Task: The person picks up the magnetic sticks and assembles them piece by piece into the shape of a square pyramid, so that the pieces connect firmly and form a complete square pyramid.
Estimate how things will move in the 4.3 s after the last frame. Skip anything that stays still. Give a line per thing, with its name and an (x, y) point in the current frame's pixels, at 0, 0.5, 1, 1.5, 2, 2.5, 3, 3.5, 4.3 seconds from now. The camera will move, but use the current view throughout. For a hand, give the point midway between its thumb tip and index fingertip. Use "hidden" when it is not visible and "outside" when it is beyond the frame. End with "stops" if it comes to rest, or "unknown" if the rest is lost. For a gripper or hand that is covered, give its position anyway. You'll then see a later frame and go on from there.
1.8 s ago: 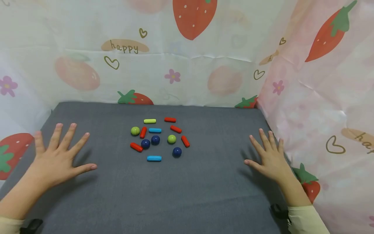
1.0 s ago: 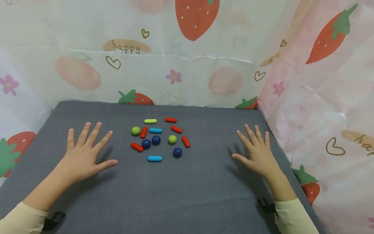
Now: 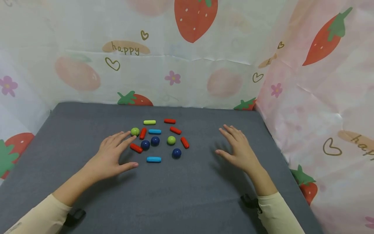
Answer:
light blue magnetic stick: (154, 159) (154, 159) (154, 159) (154, 159) (154, 159) (154, 159) (156, 158) (159, 156) (172, 156)
dark blue magnetic ball: (176, 153) (176, 153) (176, 153) (176, 153) (176, 153) (176, 153) (176, 153) (176, 154) (183, 156)
left hand: (139, 149) (147, 153) (150, 154) (152, 155) (154, 157) (155, 157) (156, 157) (159, 155) (172, 155)
right hand: (214, 139) (206, 139) (196, 141) (188, 144) (183, 146) (177, 149) (175, 149) (174, 151) (181, 154)

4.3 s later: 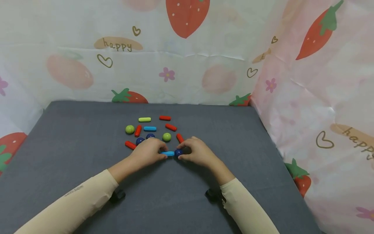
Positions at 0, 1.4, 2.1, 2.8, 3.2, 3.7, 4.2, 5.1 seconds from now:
green magnetic ball: (167, 137) (167, 137) (167, 137) (167, 137) (167, 137) (165, 134) (160, 144) (162, 155)
left hand: (167, 153) (169, 146) (166, 134) (168, 136) (167, 137) (165, 134) (161, 144) (163, 154)

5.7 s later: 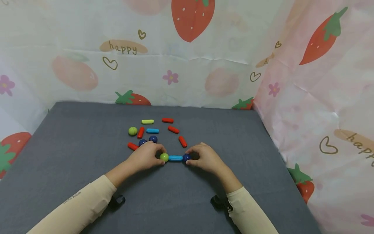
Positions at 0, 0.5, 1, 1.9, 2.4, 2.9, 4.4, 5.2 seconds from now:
dark blue magnetic ball: (186, 159) (187, 159) (186, 158) hidden hidden (187, 168) stops
green magnetic ball: (164, 157) (164, 157) (164, 157) (165, 156) (167, 155) (169, 155) (177, 151) (177, 150)
left hand: (165, 156) (165, 156) (165, 156) (166, 155) (167, 154) (169, 154) (155, 137) (166, 134)
right hand: (184, 156) (184, 156) (182, 153) (172, 154) (173, 156) (174, 158) (179, 154) (179, 154)

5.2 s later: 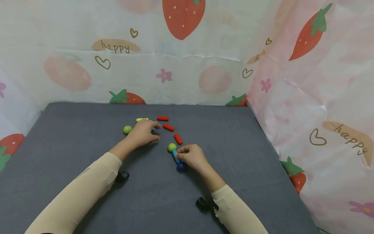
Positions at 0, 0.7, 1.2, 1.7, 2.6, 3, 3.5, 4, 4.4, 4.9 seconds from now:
light blue magnetic stick: (176, 157) (176, 157) (176, 157) (176, 157) (176, 157) (176, 158) (177, 160) (178, 161) (179, 162) (181, 163)
dark blue magnetic ball: (181, 166) (180, 167) (180, 168) (180, 167) (180, 167) (180, 168) (179, 171) (180, 173) (181, 174) (182, 175)
green magnetic ball: (172, 148) (172, 148) (172, 147) (172, 147) (173, 148) (172, 148) (175, 149) (176, 151) (177, 151) (179, 153)
red magnetic stick: (169, 127) (169, 127) (169, 128) (166, 127) (162, 145) (161, 149) (164, 151) (166, 152) (167, 152) (169, 153)
left hand: (161, 132) (167, 125) (168, 127) (165, 128) (160, 146) (159, 148) (163, 150) (164, 151) (165, 151) (167, 152)

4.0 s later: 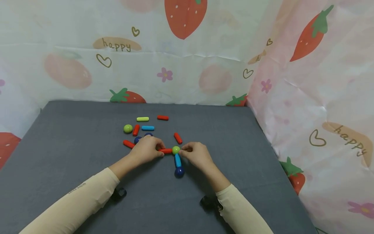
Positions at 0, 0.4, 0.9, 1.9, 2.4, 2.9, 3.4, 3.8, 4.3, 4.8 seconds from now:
light blue magnetic stick: (178, 161) (179, 162) (181, 162) (189, 161) (192, 160) stops
dark blue magnetic ball: (179, 172) (180, 173) (182, 174) (191, 172) (193, 172) stops
green magnetic ball: (176, 150) (177, 151) (179, 152) (187, 151) (190, 150) stops
red magnetic stick: (166, 151) (167, 151) (169, 153) (177, 152) (180, 151) stops
dark blue magnetic ball: (148, 136) (148, 136) (148, 136) (148, 136) (148, 136) (148, 136) (148, 137) (149, 136) (156, 138) (164, 144)
left hand: (164, 150) (165, 150) (167, 151) (171, 150) (157, 136) (150, 135) (151, 136) (152, 135) (158, 137) (166, 143)
right hand: (178, 149) (176, 146) (177, 147) (184, 147) (187, 146) stops

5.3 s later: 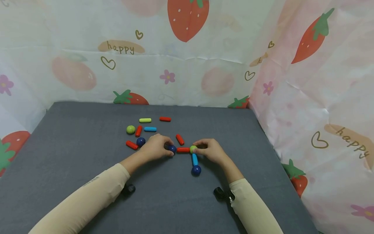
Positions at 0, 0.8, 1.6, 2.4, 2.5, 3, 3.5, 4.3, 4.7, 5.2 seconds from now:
light blue magnetic stick: (195, 159) (196, 163) (194, 169) (190, 171) (189, 170) (188, 168) (187, 164) (185, 163) stops
dark blue magnetic ball: (196, 170) (195, 174) (189, 180) (178, 176) (178, 176) (177, 172) (175, 168) (174, 166) stops
green magnetic ball: (193, 150) (196, 153) (198, 160) (199, 166) (199, 166) (198, 163) (197, 161) stops
red magnetic stick: (183, 150) (185, 152) (189, 155) (193, 157) (193, 156) (194, 154) (194, 152) (194, 151) stops
dark blue magnetic ball: (172, 150) (175, 151) (180, 150) (188, 148) (189, 148) (191, 145) (192, 143) (192, 142) (190, 143) (189, 142)
left hand: (173, 148) (175, 149) (179, 148) (184, 144) (184, 142) (180, 134) (178, 137) (176, 139) stops
right hand: (190, 146) (192, 150) (195, 157) (196, 162) (196, 162) (195, 160) (194, 158) (193, 158) stops

